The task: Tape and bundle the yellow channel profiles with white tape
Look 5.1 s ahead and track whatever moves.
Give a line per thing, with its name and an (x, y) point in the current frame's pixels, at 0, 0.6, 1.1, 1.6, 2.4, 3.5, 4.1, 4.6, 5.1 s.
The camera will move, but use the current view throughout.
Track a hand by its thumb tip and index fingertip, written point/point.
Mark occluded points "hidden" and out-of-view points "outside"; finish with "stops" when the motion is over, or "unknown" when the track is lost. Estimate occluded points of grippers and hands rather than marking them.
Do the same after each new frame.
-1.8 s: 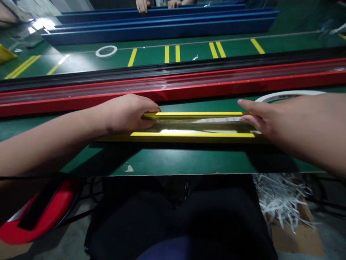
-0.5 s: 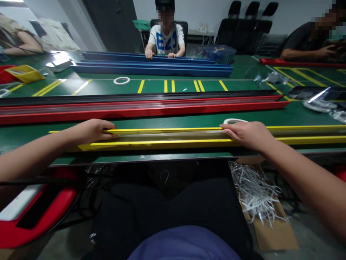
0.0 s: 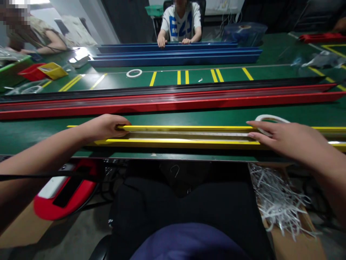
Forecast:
left hand: (128, 133)/(128, 129) (128, 133)/(130, 127) (128, 133)/(130, 127) (129, 133)/(133, 129) (146, 132)/(146, 130) (157, 133)/(152, 132) (167, 132)/(163, 130) (152, 132)/(155, 126) (165, 132)/(164, 131)
right hand: (250, 132)/(250, 123) (258, 131)/(257, 125) (248, 131)/(254, 125) (246, 132)/(254, 128) (242, 134)/(252, 127) (242, 133)/(251, 129) (243, 133)/(251, 128) stops

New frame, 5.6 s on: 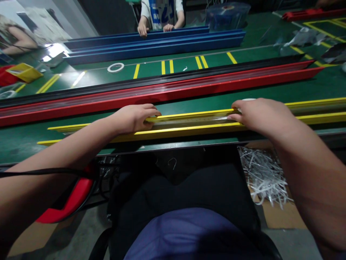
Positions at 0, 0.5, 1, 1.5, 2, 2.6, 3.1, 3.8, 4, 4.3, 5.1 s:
long yellow channel profile: (192, 124) (195, 123) (195, 123) (204, 123) (196, 123) (203, 122) (191, 124) (181, 126) (180, 126) (188, 126) (199, 125)
left hand: (155, 124)/(161, 117) (167, 123)/(177, 115) (162, 124)/(170, 114) (189, 120)/(199, 112) (166, 124)/(172, 117) (190, 120)/(190, 118) (147, 124)/(149, 119) (87, 130)/(87, 123) (78, 132)/(81, 124) (57, 132)/(63, 127) (142, 120)/(145, 114)
right hand: (228, 116)/(234, 112) (228, 116)/(234, 112) (228, 116)/(234, 112) (226, 117)/(235, 113) (227, 116)/(235, 113) (228, 116)/(235, 113) (231, 116)/(237, 112) (237, 115)/(240, 110) (238, 115)/(241, 109) (237, 114)/(242, 109) (231, 117)/(238, 114)

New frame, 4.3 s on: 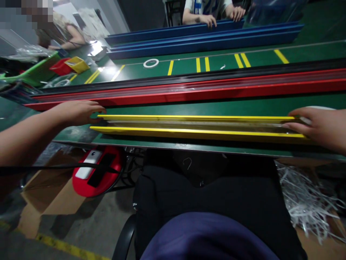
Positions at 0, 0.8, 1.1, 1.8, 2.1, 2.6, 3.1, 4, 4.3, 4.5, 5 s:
long yellow channel profile: (216, 128) (235, 129) (242, 128) (213, 133) (193, 134) (198, 133) (198, 133) (196, 132) stops
left hand: (103, 119)/(105, 115) (181, 118)/(182, 111) (227, 121)/(221, 121) (179, 125)/(170, 125) (156, 126)/(150, 127) (167, 127)/(164, 126) (171, 126)/(165, 127) (179, 128)/(170, 129) stops
right hand: (286, 123)/(292, 116) (282, 125)/(290, 123) (282, 125)/(288, 121) (230, 130)/(237, 124) (203, 131)/(208, 126) (260, 128)/(263, 126) (262, 129)/(271, 126) (263, 130)/(270, 129) (254, 129)/(266, 126) (251, 130)/(266, 127) (262, 131)/(274, 130)

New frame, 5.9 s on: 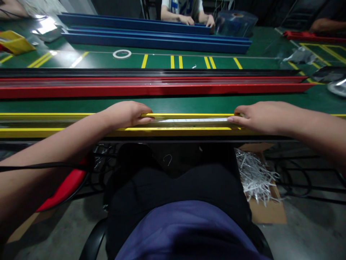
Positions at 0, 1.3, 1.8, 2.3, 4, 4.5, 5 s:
long yellow channel profile: (169, 124) (171, 125) (171, 125) (173, 125) (186, 128) (193, 124) (189, 124)
left hand: (152, 121)/(147, 121) (151, 121)/(148, 120) (152, 121)/(147, 121) (126, 121)/(129, 114) (200, 122)/(202, 118) (190, 121)/(184, 118) (169, 120)/(162, 117)
right hand: (226, 119)/(236, 119) (221, 124)/(232, 122) (220, 124)/(233, 120) (219, 122)/(231, 120) (217, 121)/(230, 120) (230, 120)/(234, 117) (229, 118)/(230, 109)

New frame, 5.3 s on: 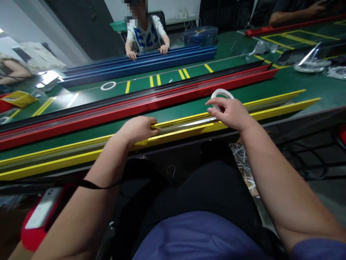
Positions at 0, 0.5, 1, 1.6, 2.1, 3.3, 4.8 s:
long yellow channel profile: (168, 130) (159, 135) (158, 135) (160, 134) (159, 134) (159, 135) (157, 137)
left hand: (158, 131)/(154, 129) (160, 130)/(161, 125) (159, 130)/(160, 128) (160, 130)/(161, 125) (159, 130)/(161, 123) stops
right hand: (208, 110)/(207, 106) (212, 109)/(211, 103) (211, 108)/(213, 104) (211, 108)/(212, 105) (212, 107)/(212, 104) stops

